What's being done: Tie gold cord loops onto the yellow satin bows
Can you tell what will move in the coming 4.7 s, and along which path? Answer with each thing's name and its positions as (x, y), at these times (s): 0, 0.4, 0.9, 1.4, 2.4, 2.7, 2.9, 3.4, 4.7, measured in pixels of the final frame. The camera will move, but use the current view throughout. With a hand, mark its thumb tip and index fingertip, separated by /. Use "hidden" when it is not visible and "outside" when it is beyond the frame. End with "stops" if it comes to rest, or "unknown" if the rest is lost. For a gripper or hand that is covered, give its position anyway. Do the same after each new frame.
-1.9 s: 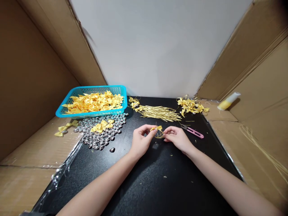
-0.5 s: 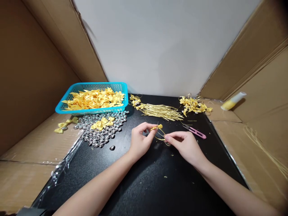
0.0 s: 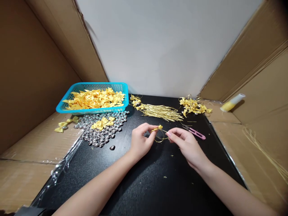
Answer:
left hand: (155, 129)/(159, 130) (155, 129)/(158, 129) (161, 133)/(162, 134) (162, 132)/(162, 133) (160, 131)/(160, 131) (160, 131)/(161, 131) (160, 130)/(160, 131) (159, 129)/(159, 130) (160, 132)/(161, 132)
right hand: (165, 134)/(164, 137) (167, 139)/(168, 139) (163, 129)/(160, 128) (159, 127)/(159, 128) (159, 126)/(159, 127) (160, 125)/(161, 125) (161, 124)/(161, 124) (158, 126)/(158, 126) (178, 107)/(178, 108)

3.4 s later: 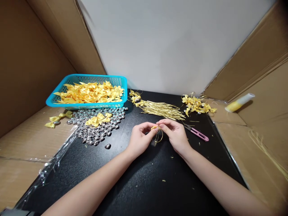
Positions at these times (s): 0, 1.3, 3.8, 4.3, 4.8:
yellow satin bow with silver bell: (156, 127) (160, 130) (163, 134) (166, 136) (165, 136)
gold cord loop: (159, 136) (162, 136) (167, 139) (173, 135) (172, 130)
left hand: (159, 129)/(159, 129) (160, 132)/(161, 132) (166, 139)/(165, 135) stops
right hand: (159, 125)/(158, 126) (182, 106)/(182, 106) unknown

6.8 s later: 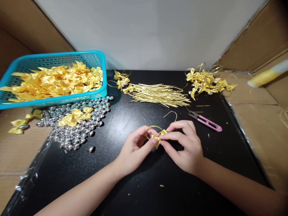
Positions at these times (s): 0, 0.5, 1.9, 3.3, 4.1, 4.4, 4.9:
gold cord loop: (154, 130) (154, 137) (155, 128) (159, 132) (166, 130) (163, 130) (161, 130)

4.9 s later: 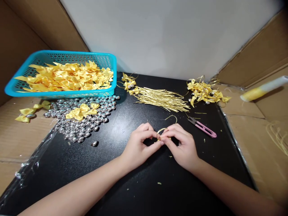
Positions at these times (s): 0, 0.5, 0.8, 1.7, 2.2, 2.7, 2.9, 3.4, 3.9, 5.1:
yellow satin bow with silver bell: (160, 138) (162, 141) (159, 143) (155, 143) (155, 143) (158, 141) (158, 141) (159, 137) (157, 143) (156, 141)
gold cord loop: (162, 130) (163, 128) (161, 130) (156, 131) (153, 128) (154, 128) (154, 128) (156, 125) (153, 128) (153, 126)
left hand: (162, 140)/(161, 141) (158, 139)/(159, 143) (158, 139)/(157, 145) (159, 131)/(151, 142) (162, 130)/(153, 142) (161, 129)/(152, 143) (161, 130)/(152, 143) (159, 130)/(157, 137) (160, 131)/(154, 136) (158, 132)/(154, 136)
right hand: (162, 137)/(162, 142) (167, 133)/(165, 135) (164, 138)/(162, 135) (162, 141)/(163, 143) (161, 139)/(159, 143) (163, 138)/(161, 140) (164, 137)/(161, 140) (164, 135)/(164, 140) (161, 137)/(162, 140) (161, 141)/(162, 140)

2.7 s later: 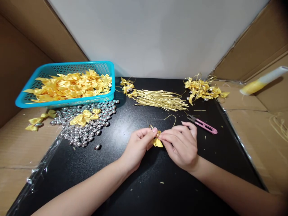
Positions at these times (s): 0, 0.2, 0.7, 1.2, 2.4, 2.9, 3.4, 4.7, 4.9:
left hand: (159, 129)/(152, 143) (159, 130)/(152, 143) (157, 129)/(156, 137) (159, 130)/(154, 136) (157, 132)/(154, 136) (157, 130)/(153, 134) (157, 131)/(154, 137) (155, 131)/(150, 137) (155, 132)/(151, 138)
right hand: (163, 137)/(160, 139) (163, 136)/(161, 140) (163, 135)/(164, 139) (160, 137)/(161, 140) (160, 140)/(161, 139) (163, 138)/(162, 142) (164, 137)/(162, 134) (165, 143)/(168, 143) (164, 142)/(167, 139)

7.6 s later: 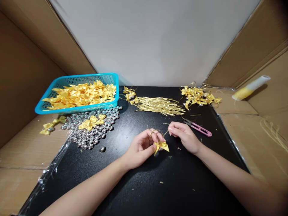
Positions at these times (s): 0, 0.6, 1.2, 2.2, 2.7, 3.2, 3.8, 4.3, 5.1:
yellow satin bow with silver bell: (161, 146) (160, 147) (160, 144) (158, 139) (158, 141) (159, 141) (157, 142) (160, 143) (164, 104)
gold cord loop: (157, 133) (156, 134) (156, 131) (154, 144) (153, 138) (154, 136) (156, 135) (161, 129) (168, 97)
left hand: (161, 145)/(156, 146) (160, 145)/(155, 145) (158, 143)/(156, 141) (158, 143)/(156, 145) (158, 139)/(156, 144) (159, 138)/(152, 143) (159, 137)/(156, 148) (161, 139)/(161, 136) (164, 105)/(164, 108)
right hand: (168, 128)/(172, 137) (173, 123)/(182, 132) (173, 124)/(172, 124) (165, 141)/(166, 143) (164, 140)/(166, 142) (163, 141)/(164, 144) (161, 140)/(162, 143) (160, 138)/(162, 142) (163, 104)/(165, 109)

